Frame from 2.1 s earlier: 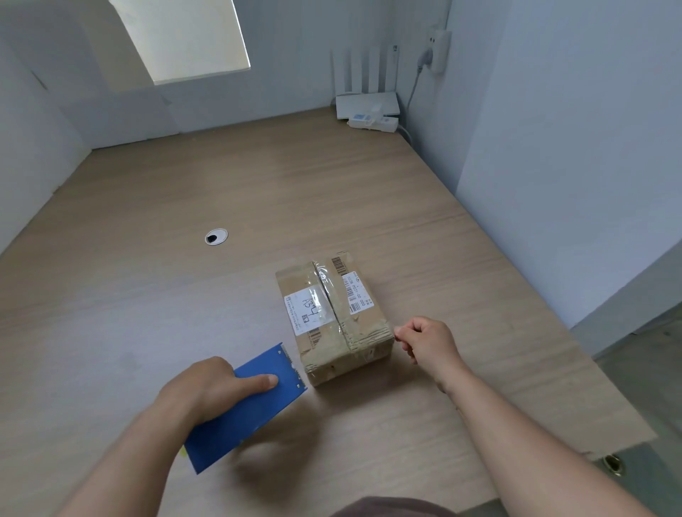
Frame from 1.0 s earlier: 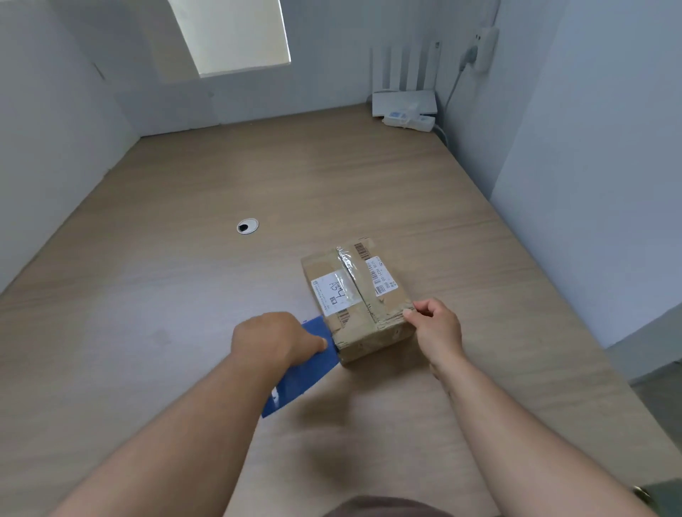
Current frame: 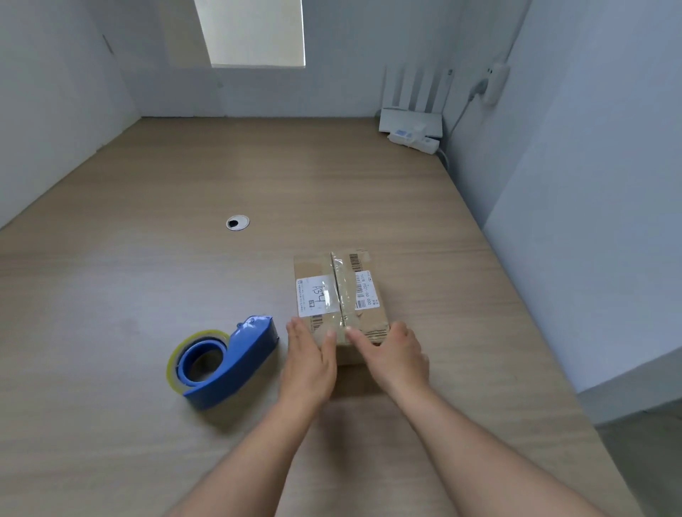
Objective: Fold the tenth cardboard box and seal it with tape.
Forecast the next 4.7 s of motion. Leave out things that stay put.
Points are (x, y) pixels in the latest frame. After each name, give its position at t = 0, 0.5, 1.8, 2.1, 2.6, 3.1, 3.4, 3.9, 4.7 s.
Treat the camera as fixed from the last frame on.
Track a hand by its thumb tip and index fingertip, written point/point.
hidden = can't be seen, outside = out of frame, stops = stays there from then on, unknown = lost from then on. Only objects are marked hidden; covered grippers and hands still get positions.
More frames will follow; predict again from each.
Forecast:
small brown cardboard box: (340, 305) (344, 302) (346, 305) (379, 304) (377, 299) (366, 299) (353, 308) (350, 315) (351, 319)
blue tape dispenser with tape roll: (222, 362) (222, 362) (222, 362) (222, 362) (222, 362) (222, 362) (222, 362) (222, 352) (296, 341)
left hand: (331, 327)/(300, 313) (349, 341)/(315, 298) (344, 352)/(325, 302) (338, 283)/(312, 259) (358, 302)/(318, 261) (358, 327)/(321, 300) (353, 344)/(317, 313) (262, 357)/(225, 361) (293, 364)/(295, 341)
right hand: (350, 327)/(386, 333) (358, 341)/(373, 289) (393, 353)/(372, 305) (429, 293)/(403, 277) (427, 288)/(407, 268) (385, 310)/(402, 280) (354, 340)/(369, 296) (352, 347)/(369, 303) (339, 310)/(335, 299)

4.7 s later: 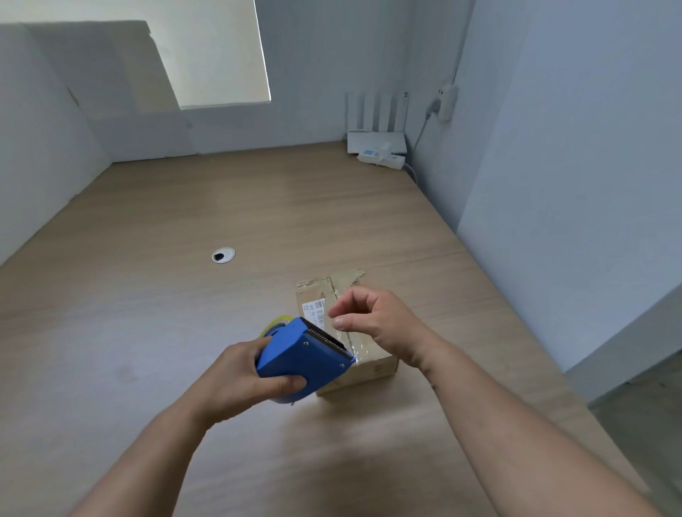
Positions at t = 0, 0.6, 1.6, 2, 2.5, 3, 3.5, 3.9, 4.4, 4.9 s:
small brown cardboard box: (350, 337) (350, 337) (350, 337) (344, 324) (344, 326) (349, 319) stops
blue tape dispenser with tape roll: (302, 359) (263, 357) (254, 387) (282, 397) (285, 404) (226, 369) (232, 378) stops
left hand: (301, 383)/(300, 361) (283, 341)/(253, 358) (288, 359)/(251, 375) (309, 365)/(275, 388) (304, 365)/(272, 387) (251, 370)/(227, 377) (326, 335)/(291, 332) (345, 348)/(316, 309) (314, 371)/(316, 314) (324, 361)/(317, 315)
right hand: (337, 325)/(332, 315) (385, 303)/(388, 309) (401, 350)/(406, 357) (388, 330)/(399, 332) (386, 330)/(396, 330) (381, 333)/(395, 334) (347, 331)/(387, 327) (355, 349)/(370, 296) (401, 346)/(366, 312) (397, 372)/(379, 332)

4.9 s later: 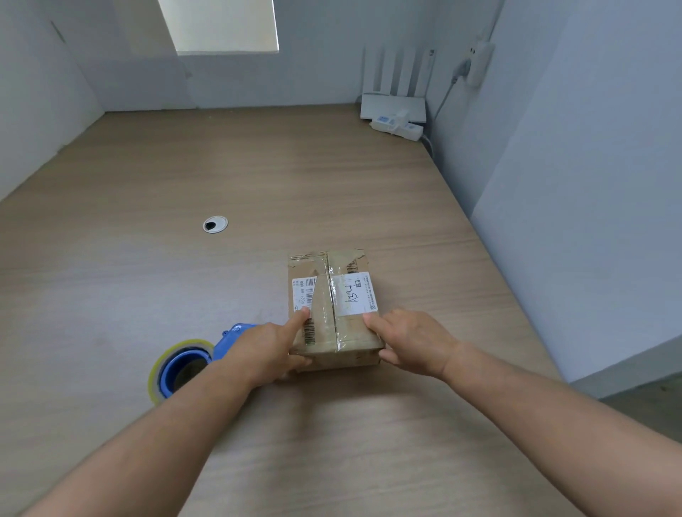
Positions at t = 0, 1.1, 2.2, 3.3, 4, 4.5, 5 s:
small brown cardboard box: (335, 309) (346, 309) (343, 316) (346, 322) (343, 333) (390, 389) (395, 376)
left hand: (309, 352)/(307, 301) (292, 270)/(311, 292) (260, 318)/(249, 272) (324, 369)/(287, 314) (299, 306)/(269, 276) (319, 316)/(320, 318) (307, 345)/(310, 363)
right hand: (388, 369)/(373, 325) (384, 261)/(363, 286) (427, 324)/(415, 326) (364, 252)/(383, 261) (383, 350)/(400, 342) (446, 349)/(492, 323) (497, 363)/(516, 392)

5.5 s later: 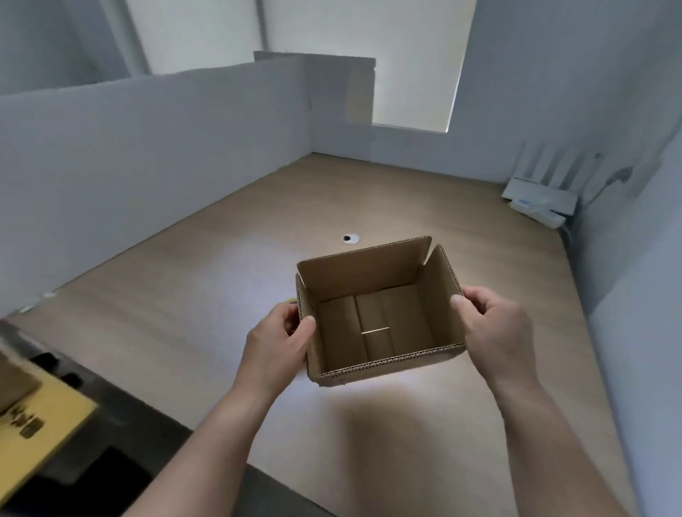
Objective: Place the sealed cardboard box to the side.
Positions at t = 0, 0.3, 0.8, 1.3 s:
small brown cardboard box: (378, 312) (258, 352) outside outside
left hand: (308, 315)/(313, 317) (172, 379)/(176, 391) outside outside
right hand: (456, 297)/(445, 290) (328, 303)/(318, 306) (57, 378)/(49, 386) outside

